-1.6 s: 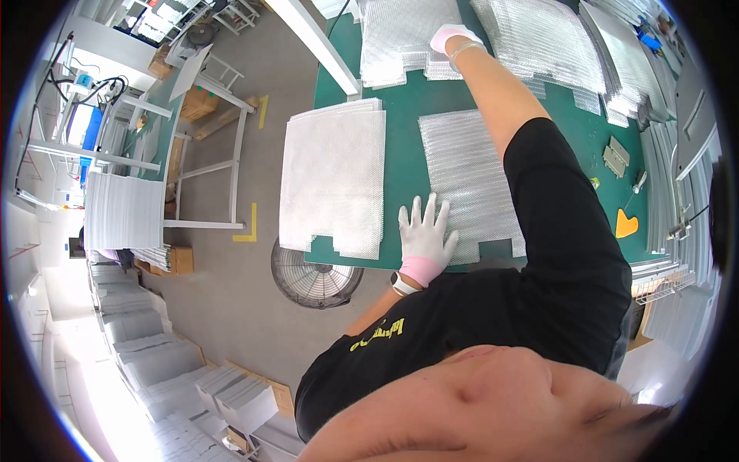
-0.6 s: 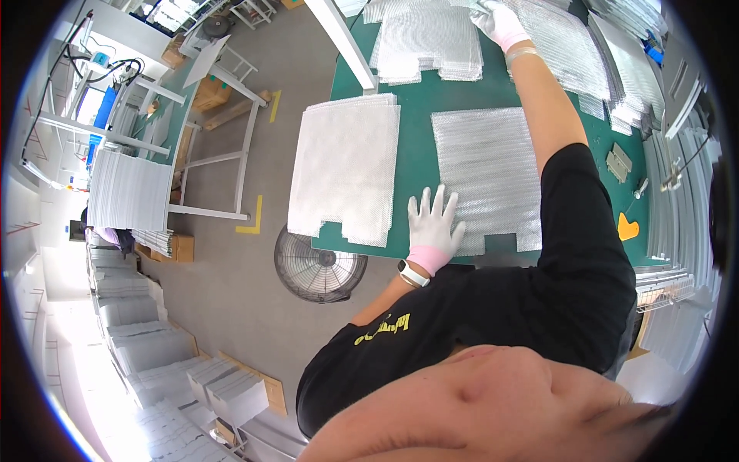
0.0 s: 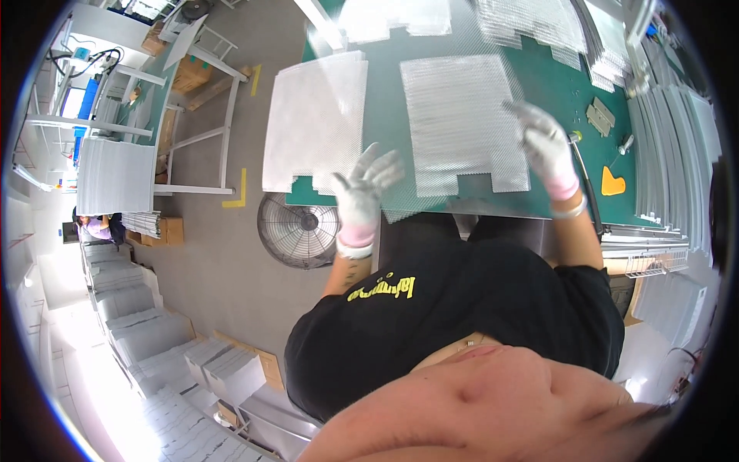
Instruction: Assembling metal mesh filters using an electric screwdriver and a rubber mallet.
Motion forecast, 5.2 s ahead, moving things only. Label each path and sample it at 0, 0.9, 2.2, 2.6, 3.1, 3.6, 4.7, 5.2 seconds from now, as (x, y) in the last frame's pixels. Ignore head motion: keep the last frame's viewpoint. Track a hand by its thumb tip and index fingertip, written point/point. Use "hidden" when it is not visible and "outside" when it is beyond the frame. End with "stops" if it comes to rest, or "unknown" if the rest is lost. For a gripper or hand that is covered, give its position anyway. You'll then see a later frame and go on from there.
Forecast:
notched metal mesh sheet: (421, 110) (463, 121) (470, 121) (470, 121) (470, 121) (470, 121) hidden hidden
notched metal mesh sheet: hidden hidden hidden (607, 44) (617, 47) (364, 92) (462, 121) (462, 118)
left hand: (343, 168)/(376, 145) (428, 154)/(401, 125) (432, 171)/(425, 138) (434, 154)/(424, 130) (439, 145)/(426, 125) (378, 166)/(365, 145) (438, 156)/(415, 125) (438, 156)/(417, 125)
right hand: (525, 134)/(513, 104) (514, 162)/(515, 142) (605, 34)/(607, 37) (607, 31)/(624, 33) (644, 33)/(649, 28) (487, 169)/(503, 121) (507, 167)/(516, 140) (509, 164)/(518, 141)

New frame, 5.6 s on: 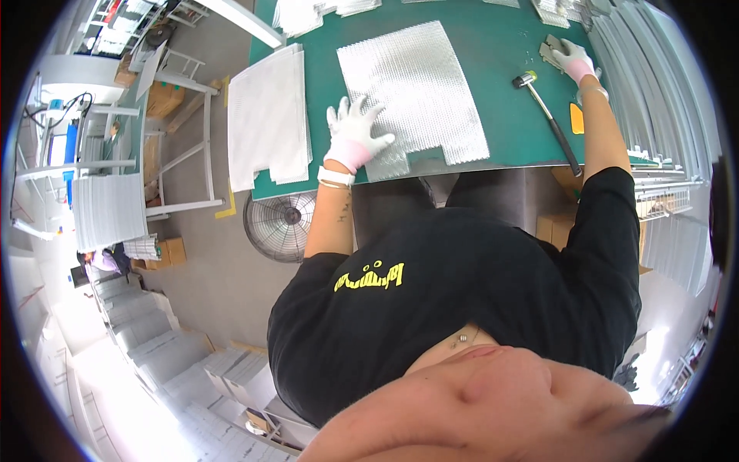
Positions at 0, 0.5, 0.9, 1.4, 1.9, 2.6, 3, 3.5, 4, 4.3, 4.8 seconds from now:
notched metal mesh sheet: (413, 98) (410, 111) (413, 113) (418, 113) (415, 115) (415, 119) (414, 118) (417, 120) (431, 133) (434, 135) (429, 82)
grey plastic filter handle: (552, 55) (503, 136) (438, 191) (435, 182) (444, 195) (438, 186) (435, 189) (437, 183) (477, 192) (477, 200) (441, 131)
left hand: (391, 140)/(382, 106) (413, 201)/(421, 198) (406, 176)/(420, 176) (387, 179)/(391, 184) (406, 181)/(417, 180) (430, 185)/(437, 188) (425, 185)/(435, 186) (436, 155)/(440, 131) (468, 179)/(478, 151) (469, 187)/(481, 160) (427, 132)/(435, 106)
right hand: (554, 51)/(563, 37) (507, 151)/(507, 149) (439, 188)/(435, 188) (422, 204)/(429, 189) (448, 196)/(442, 191) (455, 177)/(452, 177) (462, 173)/(459, 177) (446, 181)/(433, 188) (482, 178)/(475, 179) (486, 179)/(477, 179) (569, 185)/(573, 189)

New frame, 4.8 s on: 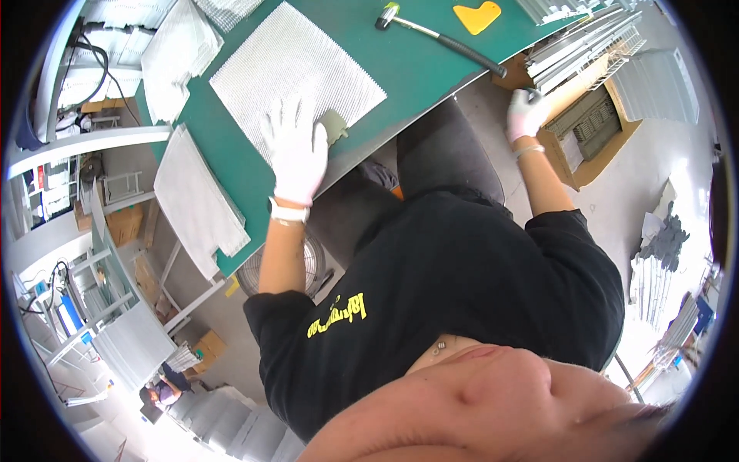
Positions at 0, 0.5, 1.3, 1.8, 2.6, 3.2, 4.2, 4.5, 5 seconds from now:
notched metal mesh sheet: (296, 87) (290, 90) (290, 90) (290, 90) (274, 77) (276, 82) (270, 116) (250, 124) (199, 194)
grey plastic filter handle: (331, 126) (320, 134) (320, 134) (320, 134) (297, 125) (303, 126) (304, 156) (300, 173) (299, 266)
long aluminium frame strip: (572, 72) (568, 65) (409, 192) (433, 134) (405, 132) (409, 125) (409, 136) (409, 150) (418, 217)
left hand: (321, 134)/(312, 106) (433, 179)/(435, 165) (209, 270)/(217, 249) (315, 212)/(301, 204) (332, 81)/(346, 71) (348, 77)/(345, 66) (269, 190)/(243, 178) (266, 211)/(244, 192) (269, 304)/(256, 296)
right hand: (508, 87)/(515, 88) (539, 80)/(531, 93) (612, 70)/(601, 63) outside/(374, 11) (401, 126)/(386, 98) (400, 128)/(390, 95) (342, 103)/(341, 99) (344, 109)/(341, 103) (347, 184)/(316, 154)

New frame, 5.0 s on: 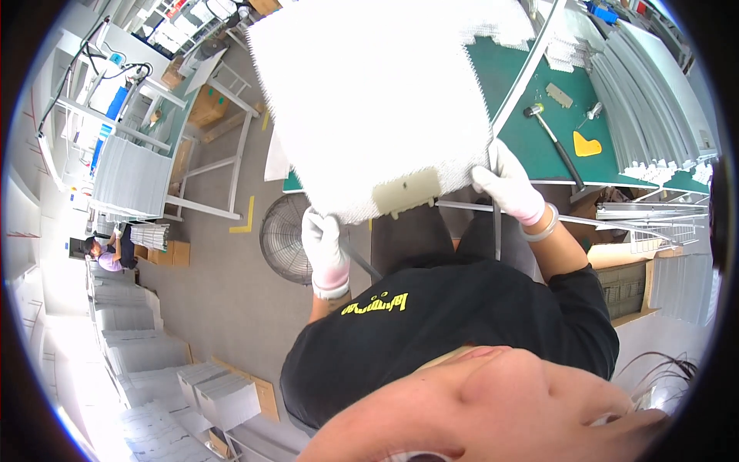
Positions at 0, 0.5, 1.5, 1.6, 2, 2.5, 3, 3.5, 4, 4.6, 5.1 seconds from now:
notched metal mesh sheet: (375, 98) (417, 2) (454, 19) (460, 20) (460, 31) (456, 57) (464, 77) (468, 91) stops
grey plastic filter handle: (406, 191) (430, 63) (467, 94) (470, 93) (468, 87) (464, 131) (465, 127) (466, 137) (463, 127) stops
long aluminium frame strip: (498, 225) (447, 174) (466, 150) (470, 147) (469, 143) (464, 153) (465, 141) (464, 148) (463, 140) stops
left hand: (330, 217)/(323, 204) (331, 84)/(324, 73) (394, 98)/(390, 84) (390, 87)/(389, 78) (384, 69)/(378, 75) (408, 116)/(405, 106) (395, 94)/(387, 102) (404, 96)/(404, 89) (380, 64)/(380, 62) (373, 67)/(368, 64) (372, 77)/(362, 62)
right hand: (472, 170)/(463, 143) (513, 53)/(527, 68) (531, 94)/(529, 86) (540, 76)/(542, 78) (541, 63)/(545, 70) (520, 115)/(517, 100) (541, 79)/(538, 75) (534, 90)/(531, 81) (551, 65)/(550, 59) (558, 77)/(557, 66) (560, 83)/(558, 73)

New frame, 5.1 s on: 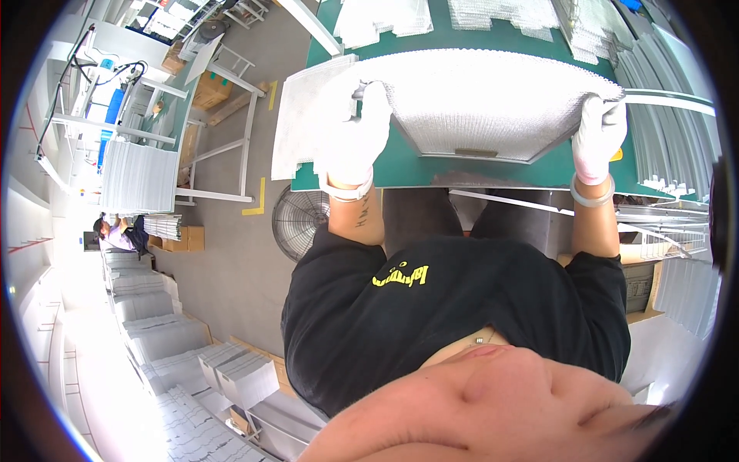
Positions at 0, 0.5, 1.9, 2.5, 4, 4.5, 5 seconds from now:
notched metal mesh sheet: (483, 102) (480, 102) (480, 106) (476, 221) (475, 228) (473, 223) (486, 122)
long aluminium frame strip: (476, 158) (475, 159) (475, 150) (473, 141) (476, 145) (496, 141) (500, 100)
left hand: (375, 87)/(363, 70) (351, 81)/(350, 64) (399, 97)/(401, 94) (429, 191)/(445, 169) (436, 143)/(450, 139) (471, 162)/(479, 159) (409, 146)/(395, 139)
right hand: (589, 95)/(588, 83) (586, 94)/(585, 82) (563, 103)/(562, 93) (569, 239)/(580, 247) (565, 299)/(584, 278) (580, 279)/(580, 256) (605, 118)/(595, 141)

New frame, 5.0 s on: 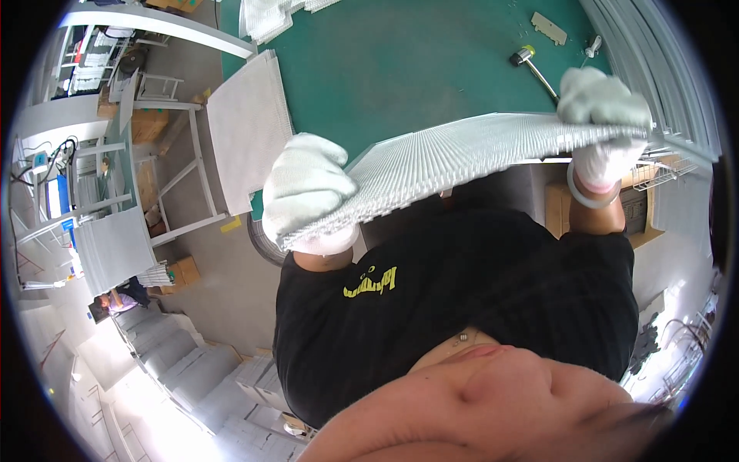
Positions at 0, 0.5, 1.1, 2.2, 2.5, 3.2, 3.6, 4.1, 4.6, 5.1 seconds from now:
notched metal mesh sheet: (456, 156) (450, 106) (430, 68) (439, 94) (433, 108) (410, 116) (404, 104) (403, 107) (414, 115) (403, 116)
grey plastic filter handle: hidden hidden (438, 124) (439, 144) (438, 157) (421, 165) (418, 160) (416, 164) (421, 169) (414, 166)
long aluminium frame strip: (473, 117) (462, 121) (441, 130) (442, 152) (441, 163) (422, 172) (419, 166) (418, 171) (422, 176) (415, 173)
left hand: (357, 221)/(338, 200) (329, 152)/(314, 135) (307, 69)/(291, 69) (312, 115)/(309, 95) (314, 98)/(307, 77) (312, 91)/(227, 98) (300, 76)/(246, 70) (283, 86)/(235, 76) (285, 82)/(248, 75) (284, 91)/(258, 82)
right hand: (622, 130)/(597, 132) (499, 126)/(510, 90) (507, 101)/(505, 81) (560, 46)/(522, 6) (533, 64)/(484, 52) (437, 56)/(355, 41) (454, 31)/(367, 26) (447, 39)/(360, 37) (350, 76)/(303, 39) (370, 58)/(338, 36)

